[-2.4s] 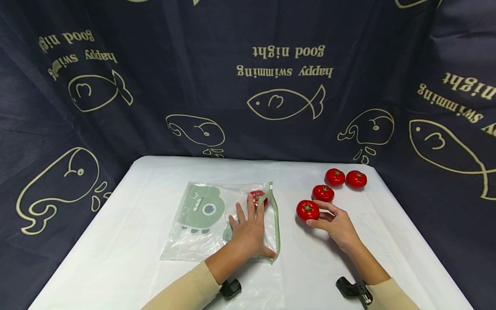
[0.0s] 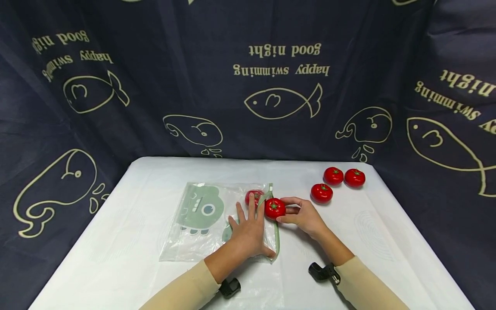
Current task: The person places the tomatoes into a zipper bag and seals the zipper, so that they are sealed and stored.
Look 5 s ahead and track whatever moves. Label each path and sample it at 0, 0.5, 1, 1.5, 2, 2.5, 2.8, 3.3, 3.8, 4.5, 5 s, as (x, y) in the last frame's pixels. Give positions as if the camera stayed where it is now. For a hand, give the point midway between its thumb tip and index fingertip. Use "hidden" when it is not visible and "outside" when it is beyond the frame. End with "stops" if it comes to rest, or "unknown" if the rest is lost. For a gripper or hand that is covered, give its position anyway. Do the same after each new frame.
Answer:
red tomato: (274, 208) (271, 208) (266, 206) (263, 204) (258, 203) stops
right hand: (280, 210) (275, 209) (272, 208) (271, 206) (269, 206) (272, 205) (280, 201) (294, 200) (310, 198) (330, 191) (330, 188)

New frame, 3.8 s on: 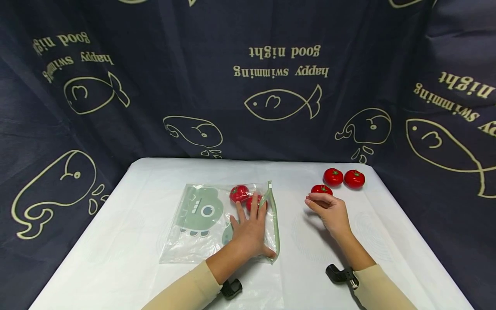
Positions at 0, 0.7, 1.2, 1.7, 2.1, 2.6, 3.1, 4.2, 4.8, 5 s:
red tomato: (322, 194) (322, 194) (322, 194) (321, 194) (321, 194) (321, 194) (321, 194) (319, 200) (314, 204) (311, 205)
right hand: (310, 199) (329, 192) (330, 189) (325, 189) (323, 191) (323, 192) (324, 193) (322, 199) (317, 204) (314, 206)

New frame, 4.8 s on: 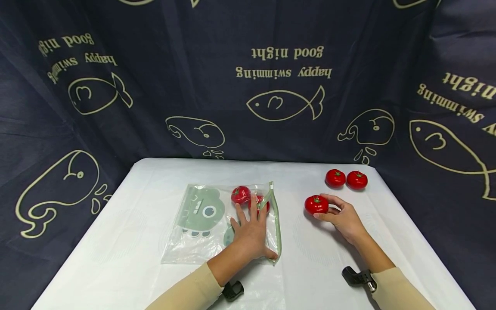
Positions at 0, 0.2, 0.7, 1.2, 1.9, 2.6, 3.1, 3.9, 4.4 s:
red tomato: (316, 205) (313, 207) (305, 211) (297, 213) (288, 214) (282, 213) (279, 211) (273, 210) (270, 210)
right hand: (319, 205) (316, 207) (309, 212) (301, 215) (293, 216) (287, 214) (283, 213) (277, 212) (275, 212)

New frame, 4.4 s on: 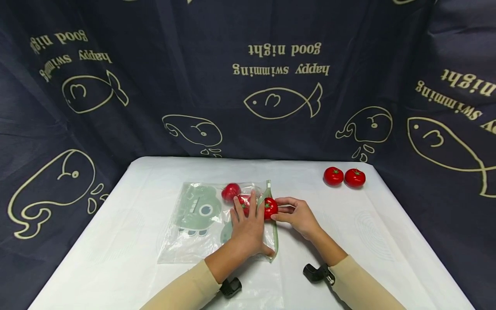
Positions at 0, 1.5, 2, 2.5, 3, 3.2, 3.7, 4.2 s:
red tomato: (267, 208) (255, 205) stops
right hand: (273, 210) (270, 208) (284, 203) (311, 194) (336, 187) (342, 184) (357, 177) (361, 174)

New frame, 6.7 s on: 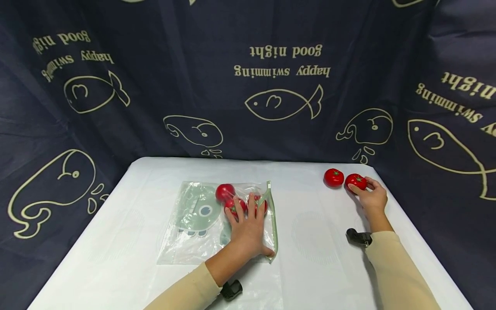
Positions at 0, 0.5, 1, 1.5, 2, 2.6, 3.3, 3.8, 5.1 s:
red tomato: (356, 183) (353, 189) (342, 193) (329, 199) (313, 205) (299, 208) (284, 210) (278, 210) (263, 208)
right hand: (363, 181) (359, 186) (347, 191) (332, 198) (317, 205) (303, 210) (289, 212) (284, 213) (271, 213)

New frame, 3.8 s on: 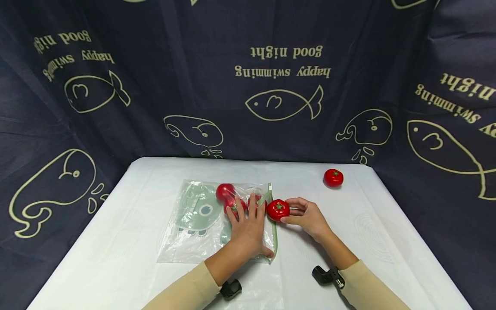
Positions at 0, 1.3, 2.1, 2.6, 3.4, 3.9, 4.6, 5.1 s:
red tomato: (278, 210) (263, 208) (252, 206) stops
right hand: (284, 212) (271, 212) (274, 208) (291, 198) (322, 180) (332, 175) (345, 174) (341, 174)

